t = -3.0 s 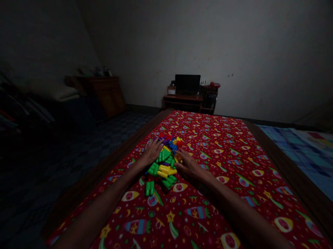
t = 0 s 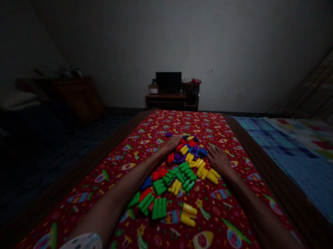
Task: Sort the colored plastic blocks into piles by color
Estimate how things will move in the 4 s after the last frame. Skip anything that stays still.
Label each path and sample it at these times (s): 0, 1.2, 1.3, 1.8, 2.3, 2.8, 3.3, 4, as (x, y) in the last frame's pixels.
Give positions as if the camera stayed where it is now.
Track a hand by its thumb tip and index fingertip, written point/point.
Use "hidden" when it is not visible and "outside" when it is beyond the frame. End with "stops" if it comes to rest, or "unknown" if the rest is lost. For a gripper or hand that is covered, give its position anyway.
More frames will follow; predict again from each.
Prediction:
left hand: (183, 136)/(187, 137) (186, 167)/(185, 146) (186, 166)/(185, 145) (205, 206)/(213, 196) (230, 203)/(239, 197) (202, 171)/(201, 167) (173, 133)/(175, 133) (161, 139)/(165, 138)
right hand: (208, 155)/(207, 148) (209, 155)/(207, 148) (210, 155)/(207, 148) (210, 155)/(207, 147) (210, 155)/(206, 148) (214, 150)/(209, 148) unknown

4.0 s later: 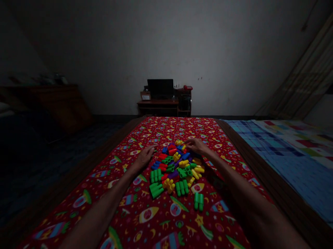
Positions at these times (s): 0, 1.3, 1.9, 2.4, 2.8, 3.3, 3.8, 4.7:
yellow plastic block: (184, 147) (222, 146) (222, 146) (222, 146) hidden hidden hidden hidden
yellow plastic block: (179, 142) hidden hidden (221, 145) hidden hidden hidden hidden
yellow plastic block: hidden hidden (197, 161) (197, 160) (220, 150) hidden hidden hidden
yellow plastic block: (196, 174) (196, 174) (196, 174) (196, 174) (196, 174) (196, 174) (196, 174) (212, 155)

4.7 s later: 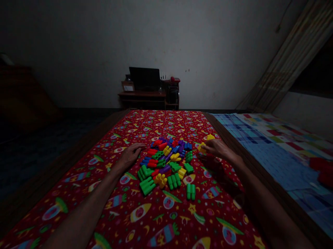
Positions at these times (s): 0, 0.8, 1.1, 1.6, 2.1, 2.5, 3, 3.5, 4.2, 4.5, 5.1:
yellow plastic block: (175, 158) (175, 158) (174, 159) (202, 136) (208, 141) hidden hidden hidden hidden hidden hidden
yellow plastic block: (167, 151) (167, 151) (167, 151) (167, 151) (167, 151) (166, 149) (201, 135) hidden hidden hidden hidden
yellow plastic block: hidden hidden hidden (171, 166) (171, 166) (171, 166) (171, 166) (171, 166) (172, 158) (173, 154) (207, 139)
right hand: (203, 147)/(206, 151) (202, 145)/(200, 142) (178, 162)/(171, 158) (202, 140)/(200, 135) (210, 138)/(206, 136) (169, 152)/(164, 148) (204, 133)/(201, 132) (215, 132)/(215, 134) (173, 169)/(169, 167) (176, 156)/(174, 154) (211, 139)/(206, 136)

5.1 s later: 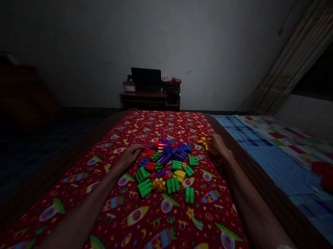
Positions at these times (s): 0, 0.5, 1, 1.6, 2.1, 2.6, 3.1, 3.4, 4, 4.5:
green three-peg block: (142, 175) (142, 175) (142, 175) (142, 175) (142, 175) (142, 175) (142, 175) (137, 179) (110, 209) (110, 209)
yellow plastic block: (159, 185) (159, 185) (159, 185) (159, 185) (172, 175) (208, 142) hidden hidden hidden hidden
yellow plastic block: (180, 176) (180, 175) (197, 148) hidden hidden hidden hidden hidden hidden hidden
red plastic block: hidden hidden hidden hidden hidden hidden hidden hidden (155, 171) (181, 147)
purple plastic block: hidden hidden hidden hidden hidden hidden hidden (156, 186) (151, 204) (151, 204)
left hand: (141, 149)/(145, 150) (141, 150)/(145, 150) (141, 150)/(145, 150) (141, 150)/(145, 149) (141, 149)/(145, 149) (141, 150)/(145, 150) (153, 139)/(156, 137) (157, 144)/(161, 148) (150, 170)/(154, 162) (153, 161)/(158, 159)
right hand: (211, 141)/(206, 137) (182, 167)/(181, 169) (197, 153)/(192, 148) (183, 164)/(180, 164) (175, 172)/(171, 173) (210, 138)/(208, 135) (182, 145)/(179, 141) (164, 151)/(163, 147) (164, 172)/(159, 171) (182, 141)/(179, 143)

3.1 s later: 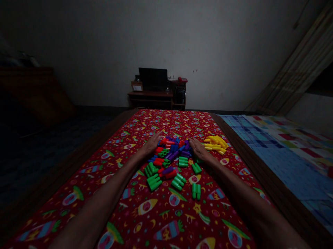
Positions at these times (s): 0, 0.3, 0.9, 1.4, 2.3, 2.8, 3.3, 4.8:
green three-peg block: (151, 170) (146, 173) (122, 199) stops
red plastic block: hidden hidden hidden (164, 164) (164, 164) (166, 164) (188, 147) hidden
red plastic block: hidden hidden (163, 167) (188, 145) (182, 144) (193, 144) hidden hidden
red plastic block: hidden hidden hidden hidden hidden (147, 161) (149, 152) (189, 147)
red plastic block: hidden hidden hidden hidden hidden (141, 168) (141, 168) (151, 149)
purple plastic block: hidden (165, 180) (161, 197) stops
left hand: (160, 137)/(163, 134) (165, 141)/(168, 145) (159, 165)/(161, 159) (161, 158)/(165, 156) (161, 146)/(163, 141) (149, 156)/(146, 158) (150, 152)/(153, 150) (152, 154)/(149, 155)
right hand: (188, 143)/(186, 140) (172, 148)/(170, 144) (172, 168)/(166, 168) (189, 140)/(186, 142) (184, 145)/(179, 139) (173, 154)/(168, 149) (185, 144)/(182, 142) (186, 140)/(183, 138)

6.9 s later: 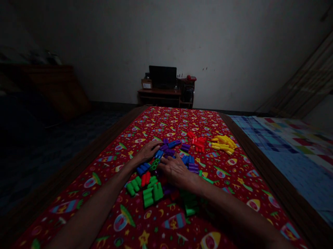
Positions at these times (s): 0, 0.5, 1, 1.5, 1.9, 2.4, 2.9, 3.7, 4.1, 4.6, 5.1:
red plastic block: hidden (162, 168) (161, 167) (161, 166) (160, 165) (201, 138) hidden hidden hidden hidden hidden
red plastic block: hidden (161, 183) (161, 183) (161, 183) (161, 183) (161, 183) (158, 185) (168, 166) (177, 157) (190, 137) (191, 136)
green plastic block: hidden hidden hidden hidden hidden hidden hidden (158, 167) (170, 152) (166, 146) (166, 149)
left hand: (160, 147)/(163, 143) (160, 147)/(164, 144) (160, 147)/(164, 145) (160, 146)/(163, 144) (160, 147)/(163, 145) (160, 147)/(163, 144) (160, 147)/(163, 145) (160, 147)/(163, 145) (160, 144)/(163, 142) (167, 149)/(169, 147) (165, 151)/(167, 147)
right hand: (164, 171)/(159, 169) (168, 169)/(166, 169) (179, 157)/(173, 154) unknown

